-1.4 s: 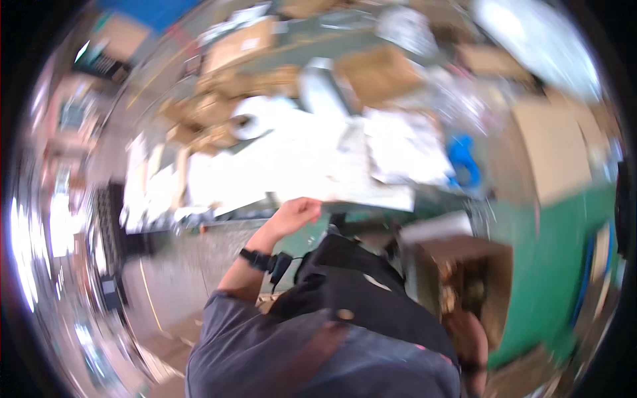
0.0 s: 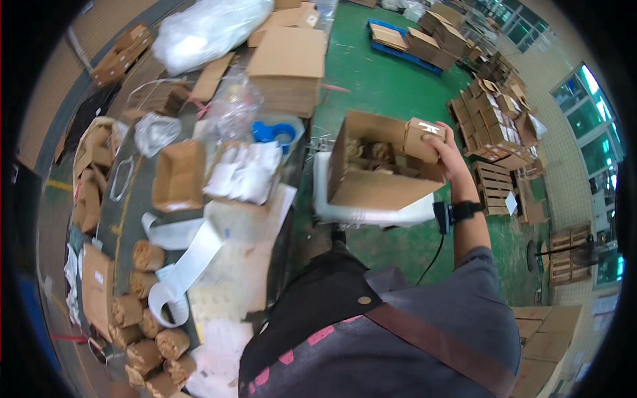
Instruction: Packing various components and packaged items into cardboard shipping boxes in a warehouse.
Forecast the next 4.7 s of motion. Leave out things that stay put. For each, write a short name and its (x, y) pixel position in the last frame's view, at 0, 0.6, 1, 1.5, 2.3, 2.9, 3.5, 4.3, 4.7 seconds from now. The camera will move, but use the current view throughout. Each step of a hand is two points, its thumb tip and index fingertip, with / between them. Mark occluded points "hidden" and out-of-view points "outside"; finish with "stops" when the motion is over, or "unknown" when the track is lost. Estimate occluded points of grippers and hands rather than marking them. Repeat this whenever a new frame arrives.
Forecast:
brown paper-wrapped cylindrical item: (423, 139) (422, 158) (412, 183) (411, 175) hidden hidden (412, 175) stops
small white wrapped packet: hidden hidden hidden hidden (254, 164) (358, 108) (389, 130) (419, 154) (399, 152)
left hand: (124, 374)/(109, 375) (427, 154)/(409, 148) (418, 188)/(409, 169) (392, 142)/(384, 144) (284, 196)/(259, 177) (278, 194)/(258, 176) (393, 179)/(389, 179) (390, 173)/(380, 173) (402, 181)/(396, 183)
right hand: (423, 138)/(423, 126) (452, 134)/(450, 127) (463, 179)/(463, 175) (405, 167)/(402, 166) (271, 164)/(246, 157) (364, 107)/(353, 105) (416, 154)/(416, 153) (421, 152)/(415, 154) (397, 156)/(399, 152)

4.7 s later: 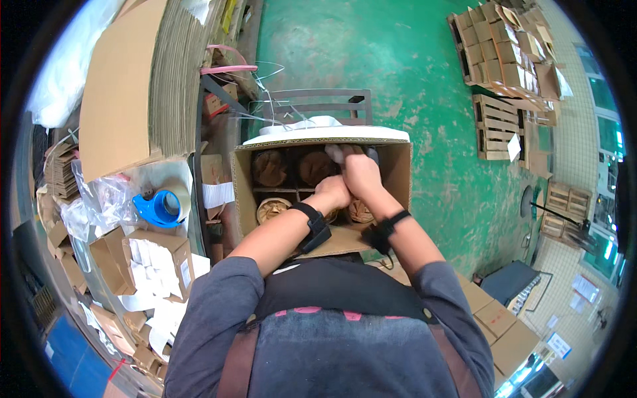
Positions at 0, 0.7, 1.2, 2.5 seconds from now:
left hand: (353, 195)/(347, 188) (155, 292)/(146, 291) (159, 311)/(155, 305) (137, 312)/(129, 273)
right hand: (344, 162)/(348, 154) (177, 286)/(169, 281) (178, 279)/(139, 285) (132, 301)/(115, 265)

